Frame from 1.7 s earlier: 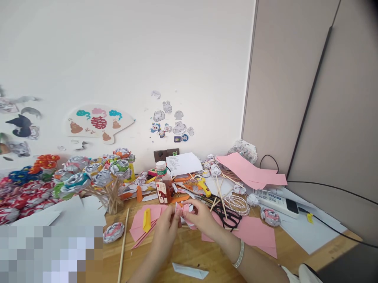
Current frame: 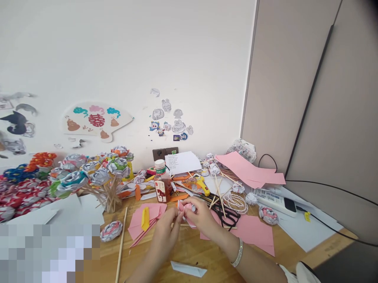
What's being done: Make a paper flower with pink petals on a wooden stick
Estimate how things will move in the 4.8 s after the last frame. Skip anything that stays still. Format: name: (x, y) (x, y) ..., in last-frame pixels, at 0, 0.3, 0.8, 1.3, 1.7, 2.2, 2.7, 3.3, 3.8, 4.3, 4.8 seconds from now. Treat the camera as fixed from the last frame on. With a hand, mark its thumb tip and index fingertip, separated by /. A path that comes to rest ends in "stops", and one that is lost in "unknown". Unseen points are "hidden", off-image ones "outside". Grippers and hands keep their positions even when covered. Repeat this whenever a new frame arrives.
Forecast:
pink and white paper flower with pointed petals: (186, 211) (187, 211) (189, 214) (187, 219) (186, 217) (185, 218) (184, 221) stops
left hand: (182, 213)/(183, 221) (183, 215)/(184, 221) (182, 209)/(182, 215) (182, 209)/(182, 212) (183, 210)/(184, 206) (183, 212)/(183, 210) (183, 211)/(183, 210) (182, 214)/(182, 213) (182, 213)/(182, 214) stops
right hand: (186, 209)/(180, 207) (186, 209)/(180, 208) (190, 199)/(186, 204) (187, 208)/(185, 207) (184, 208)/(183, 207) (183, 212)/(183, 210) (182, 212)/(183, 208) (183, 215)/(183, 213) (185, 216)/(185, 213) stops

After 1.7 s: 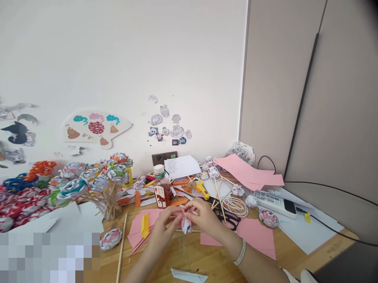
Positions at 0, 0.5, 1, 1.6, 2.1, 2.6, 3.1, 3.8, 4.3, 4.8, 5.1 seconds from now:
pink and white paper flower with pointed petals: (185, 222) (184, 224) (183, 226) (184, 225) (184, 225) (184, 225) (183, 227) (181, 237) (184, 232) (183, 241) (183, 244)
left hand: (182, 216)/(184, 212) (182, 217)/(182, 215) (182, 216)/(182, 216) (181, 219)/(182, 218) (182, 219)/(182, 220) (182, 219)/(182, 220) (182, 220)/(181, 222) (184, 224)/(178, 227) (181, 222)/(179, 227) (182, 226)/(179, 230) (182, 228)/(180, 231)
right hand: (184, 214)/(183, 212) (183, 217)/(182, 215) (181, 218)/(183, 214) (182, 220)/(183, 219) (184, 221)/(185, 218) (184, 221)/(184, 218) (184, 222)/(184, 221) (179, 226)/(183, 222) (181, 223)/(186, 223) (177, 227)/(182, 223) (179, 232)/(184, 227)

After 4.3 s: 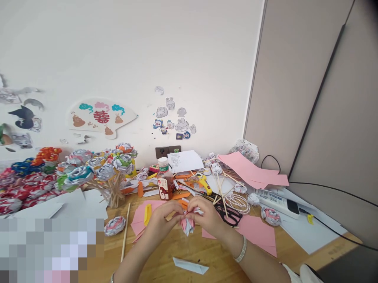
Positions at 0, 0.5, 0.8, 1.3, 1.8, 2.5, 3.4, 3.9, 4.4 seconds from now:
pink and white paper flower with pointed petals: (187, 223) (186, 232) (186, 235) (187, 232) (189, 232) (186, 231) stops
left hand: (185, 214)/(183, 219) (185, 218)/(181, 221) (185, 219)/(182, 222) (185, 221)/(183, 224) (183, 223)/(185, 225) (185, 215)/(180, 221) (184, 211)/(178, 218) stops
right hand: (185, 215)/(189, 215) (181, 219)/(185, 215) (182, 223)/(187, 219) (185, 222)/(185, 220) (188, 220)/(186, 222) (185, 220)/(182, 221) (184, 216)/(183, 227) (183, 216)/(186, 228) (184, 216)/(186, 228)

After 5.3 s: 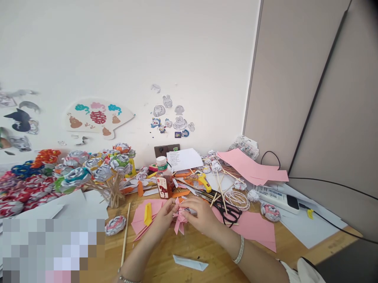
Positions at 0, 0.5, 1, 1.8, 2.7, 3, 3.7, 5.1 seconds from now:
left hand: (183, 204)/(181, 208) (184, 205)/(180, 211) (176, 198)/(179, 203) (180, 203)/(177, 212) (181, 206)/(180, 210) (181, 204)/(181, 211) (178, 199)/(179, 207) (180, 202)/(180, 202)
right hand: (182, 212)/(177, 211) (181, 215)/(179, 215) (180, 216)/(179, 208) (180, 223)/(176, 219) (183, 216)/(178, 210) (183, 221)/(177, 213) (184, 214)/(179, 211) (187, 205)/(183, 203)

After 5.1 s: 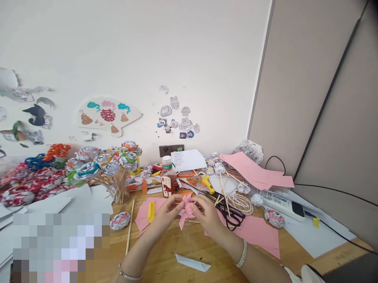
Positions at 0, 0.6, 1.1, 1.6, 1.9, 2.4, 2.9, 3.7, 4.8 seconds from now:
pink and white paper flower with pointed petals: (187, 209) (182, 214) (178, 207) (184, 201) (185, 203) (183, 201) (187, 205) (186, 209) (183, 213)
left hand: (184, 201)/(185, 201) (184, 200)/(181, 207) (178, 196)/(177, 200) (171, 192)/(178, 195) (185, 205)/(184, 193) (186, 205)/(180, 197) (188, 210)/(185, 200) (190, 215)/(188, 196) (160, 247)/(165, 231)
right hand: (191, 204)/(187, 203) (186, 215)/(179, 211) (197, 201)/(190, 190) (192, 198)/(191, 202) (192, 199)/(191, 204) (195, 196)/(194, 195) (194, 198)/(193, 199) (192, 198)/(191, 200) (187, 205)/(189, 209)

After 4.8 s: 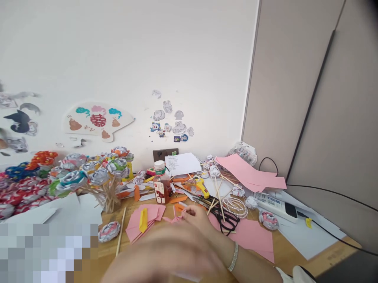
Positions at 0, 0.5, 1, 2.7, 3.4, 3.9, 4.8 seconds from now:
pink and white paper flower with pointed petals: (176, 219) (177, 225) hidden (179, 210) (179, 215) stops

